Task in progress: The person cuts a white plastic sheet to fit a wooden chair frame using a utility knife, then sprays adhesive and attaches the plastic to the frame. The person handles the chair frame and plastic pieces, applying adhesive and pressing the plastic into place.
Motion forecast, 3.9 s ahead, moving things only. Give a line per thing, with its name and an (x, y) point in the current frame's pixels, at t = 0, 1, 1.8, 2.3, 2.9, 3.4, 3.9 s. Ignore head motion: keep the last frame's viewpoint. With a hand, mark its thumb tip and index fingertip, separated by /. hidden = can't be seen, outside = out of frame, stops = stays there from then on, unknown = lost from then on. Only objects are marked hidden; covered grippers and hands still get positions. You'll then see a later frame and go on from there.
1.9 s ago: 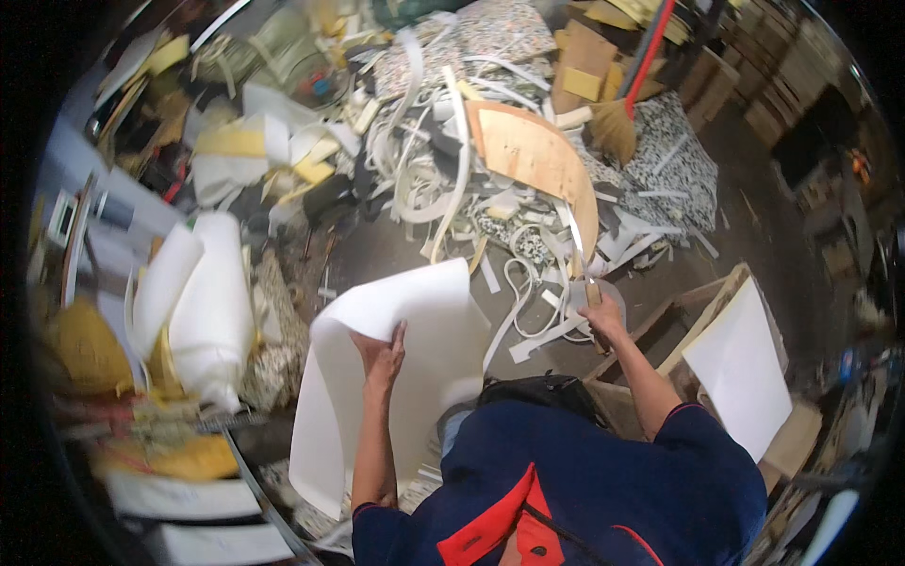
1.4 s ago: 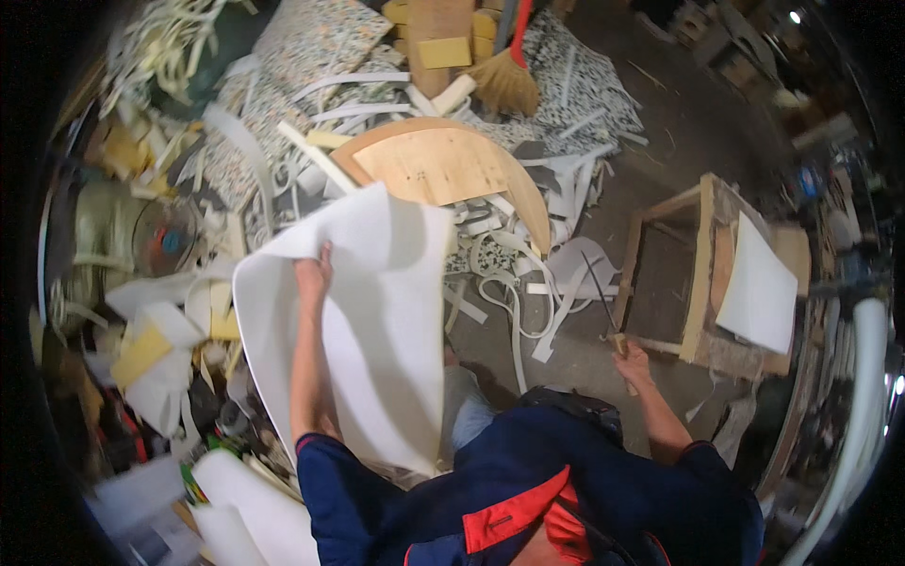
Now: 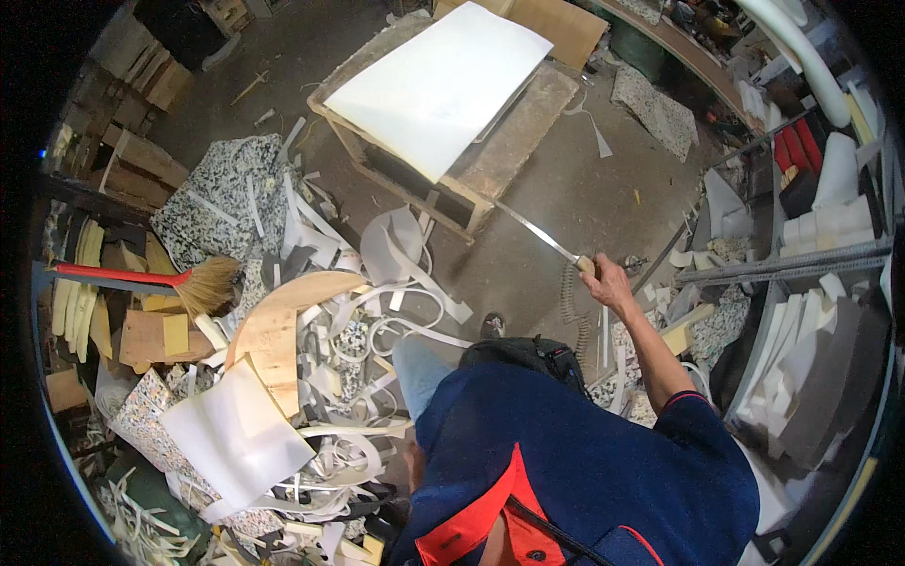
long knife with wooden handle: (557, 246) (532, 146) (517, 135) (502, 134) (458, 125) (434, 121) (398, 112)
left hand: (414, 432)/(418, 437) (438, 162)/(435, 166) (441, 169)/(439, 171) (442, 172)/(439, 175) (439, 178)/(437, 181) (436, 190)/(435, 192) (431, 200)/(432, 202)
right hand: (582, 275)/(595, 265) (548, 151)/(540, 140) (530, 139)/(525, 132) (521, 138)/(515, 129) (479, 130)/(475, 123) (447, 125)/(448, 119) (411, 117)/(415, 113)

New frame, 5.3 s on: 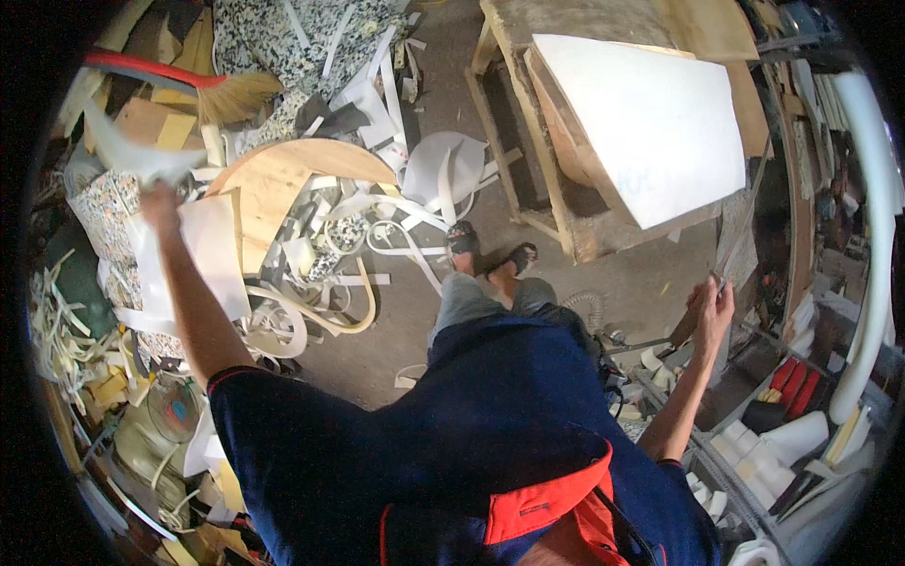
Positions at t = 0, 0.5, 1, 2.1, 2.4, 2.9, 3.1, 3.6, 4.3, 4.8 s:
long knife with wooden handle: (723, 269) (703, 173) hidden (682, 128) (688, 223) (685, 212) (632, 190) (485, 109) (486, 104) (486, 92)
bunch of white foam scraps and strips: (444, 173) (444, 173) (452, 181) (105, 260) (141, 195) stops
left hand: (161, 181)/(163, 182) (435, 221)/(423, 219) (454, 219)/(457, 201) (156, 237)/(140, 240) (333, 312)/(331, 313) (370, 142)/(368, 145) (461, 53)/(457, 59) (523, 16)/(514, 21) (523, 58)/(514, 66) (523, 58)/(516, 65)
right hand: (712, 279)/(707, 279) (704, 182)/(708, 184) (486, 239)/(478, 239) (683, 170)/(690, 170) (669, 253)/(668, 258) (653, 262)/(658, 254) (621, 243)/(632, 229) (459, 148)/(480, 150) (463, 120)/(479, 128) (457, 100)/(471, 112)

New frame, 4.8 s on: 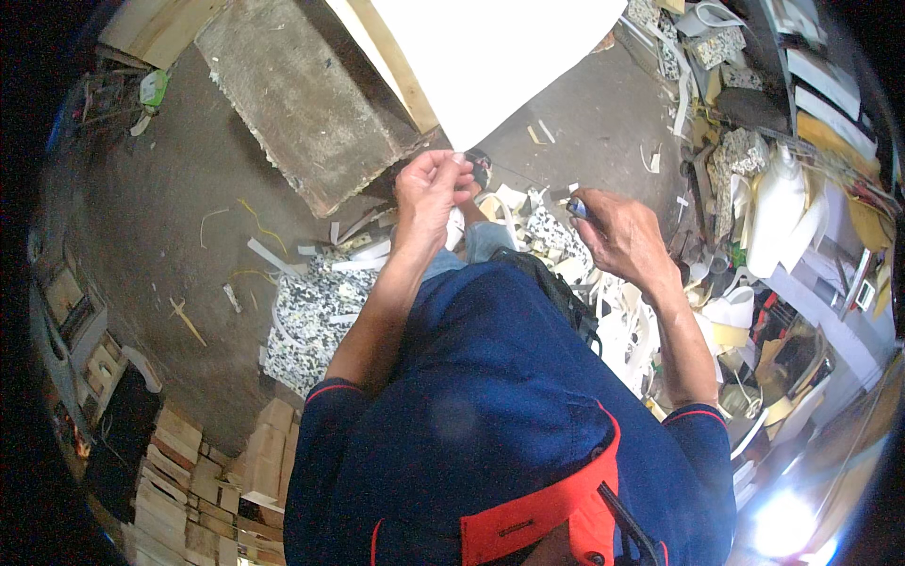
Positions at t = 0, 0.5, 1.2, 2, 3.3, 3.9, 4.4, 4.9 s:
long knife with wooden handle: (544, 191) (536, 204) (502, 200) (654, 134) outside outside outside outside
wooden chair frame panel covered in white foam: (481, 45) (481, 45) (481, 45) (481, 45) outside outside outside outside
left hand: (458, 154)/(461, 158) (460, 154)/(463, 158) (457, 159)/(461, 166) (317, 102)/(324, 103) (500, 96)/(487, 108) (565, 73)/(524, 104) (429, 83)/(370, 115) outside
right hand: (581, 223)/(584, 205) (566, 244)/(569, 226) (523, 240)/(531, 229) (638, 186)/(645, 180) outside outside outside outside

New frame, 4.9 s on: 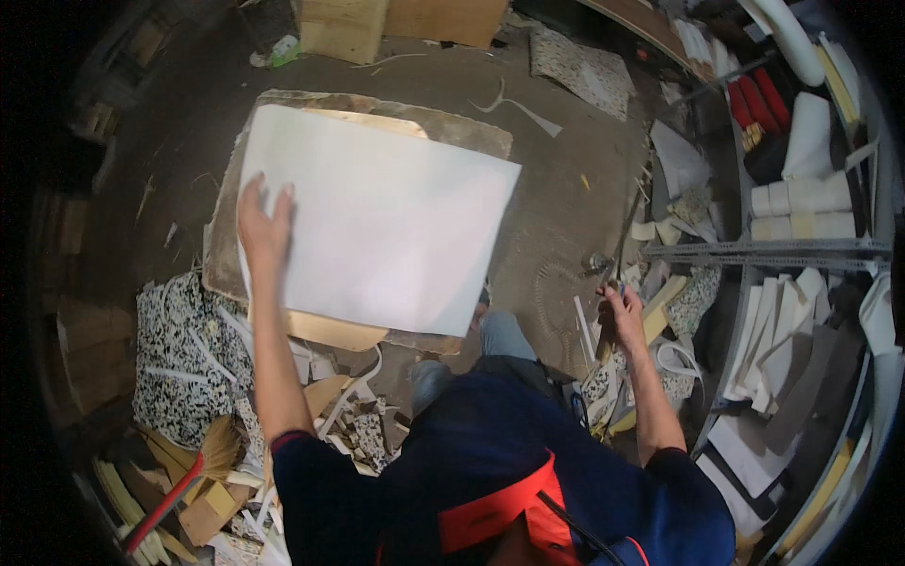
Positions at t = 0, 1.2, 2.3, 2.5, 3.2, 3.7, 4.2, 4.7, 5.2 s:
long knife with wooden handle: (621, 255) (515, 116) (520, 135) (520, 142) (515, 167) (509, 184) (497, 214) (494, 231) (484, 253)
short white foam strip offcut: hidden hidden (504, 178) (505, 182) (494, 205) (491, 220) (487, 240) (472, 274) (467, 286)
left hand: (283, 188)/(254, 176) (514, 169)/(511, 170) (519, 170)/(520, 170) (523, 173)/(523, 172) (500, 220)/(490, 223) (478, 241)/(478, 239) (488, 240)/(490, 239) (465, 286)/(463, 280) (470, 288)/(472, 282)
right hand: (605, 289)/(604, 289) (528, 110)/(513, 106) (534, 130)/(519, 118) (537, 137)/(523, 123) (533, 162)/(522, 151) (525, 183)/(512, 170) (521, 208)/(508, 194) (517, 229)/(508, 213) (506, 250)/(504, 231)

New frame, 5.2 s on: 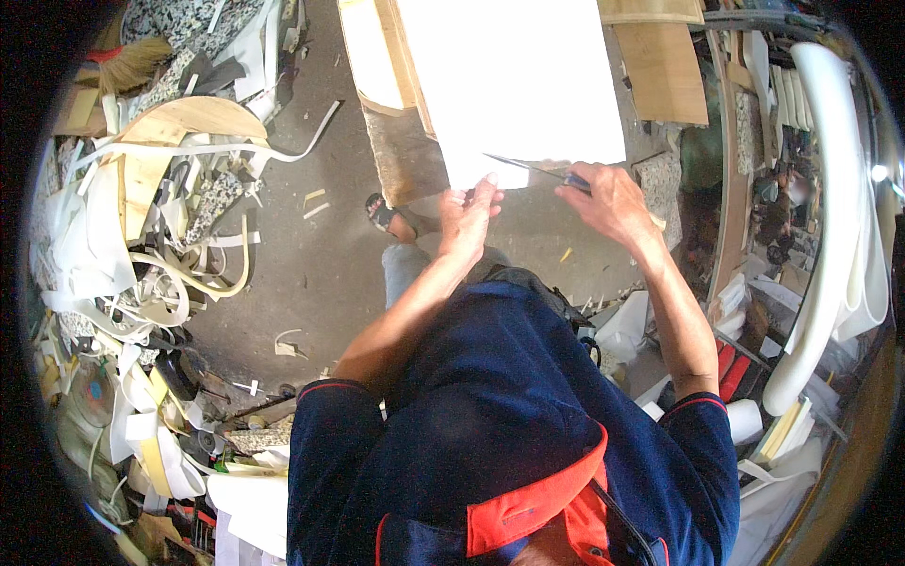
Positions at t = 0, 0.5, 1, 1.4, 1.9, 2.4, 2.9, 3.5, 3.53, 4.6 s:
long knife with wooden handle: (544, 171) (529, 175) (540, 176) (540, 177) (461, 132) (657, 148) (593, 121) (779, 108) (785, 111) (518, 3)
wooden chair frame panel covered in white foam: (509, 74) (509, 74) (509, 74) (509, 74) (509, 74) (509, 74) (506, 31) (565, 1) outside outside
short white foam strip offcut: (489, 174) (480, 174) (484, 176) (486, 178) (478, 181) (239, 248) hidden hidden hidden hidden
left hand: (492, 176)/(494, 178) (493, 180)/(495, 183) (492, 181)/(494, 187) (493, 183)/(497, 189) (483, 194)/(486, 192) (217, 251)/(230, 241) (403, 58)/(385, 86) (412, 31)/(417, 50) (420, 26)/(420, 47) (212, 208)/(245, 154)
right hand: (564, 190)/(575, 181) (543, 194)/(555, 184) (561, 196)/(572, 186) (559, 196)/(569, 184) (514, 175)/(529, 169) (645, 147)/(642, 154) (582, 129)/(566, 124) (688, 164)/(680, 169) (687, 172)/(678, 172) (608, 149)/(623, 117)

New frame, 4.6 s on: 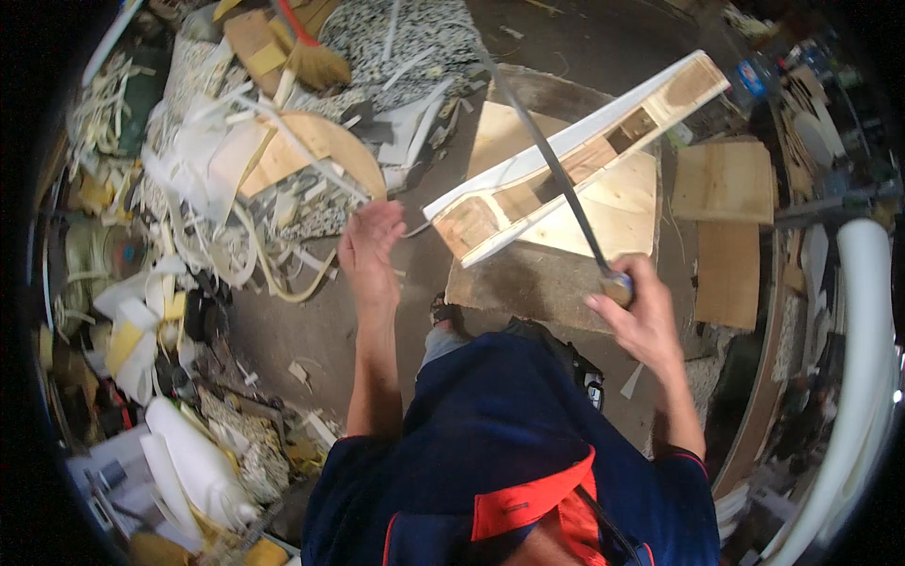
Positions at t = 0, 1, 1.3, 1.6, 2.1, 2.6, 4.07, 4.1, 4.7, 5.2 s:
long knife with wooden handle: (563, 181) (564, 277) (568, 270) (576, 261) (585, 248) (574, 254) (577, 227) (581, 232) (628, 208) (659, 190)
left hand: (350, 215)/(381, 201) (421, 223)/(420, 205) (428, 219)/(426, 207) (428, 215)/(421, 202) (423, 215)/(419, 206) (417, 218)/(416, 209) (433, 190)/(431, 187) (432, 191)/(429, 188) (420, 187)/(417, 185) (413, 185)/(412, 184)
right hand: (593, 293)/(613, 274) (645, 339)/(634, 293) (643, 325)/(630, 280) (655, 312)/(644, 268) (669, 305)/(659, 264) (628, 306)/(625, 274) (606, 254)/(600, 239) (611, 257)/(605, 241) (653, 234)/(648, 217) (679, 217)/(677, 199)

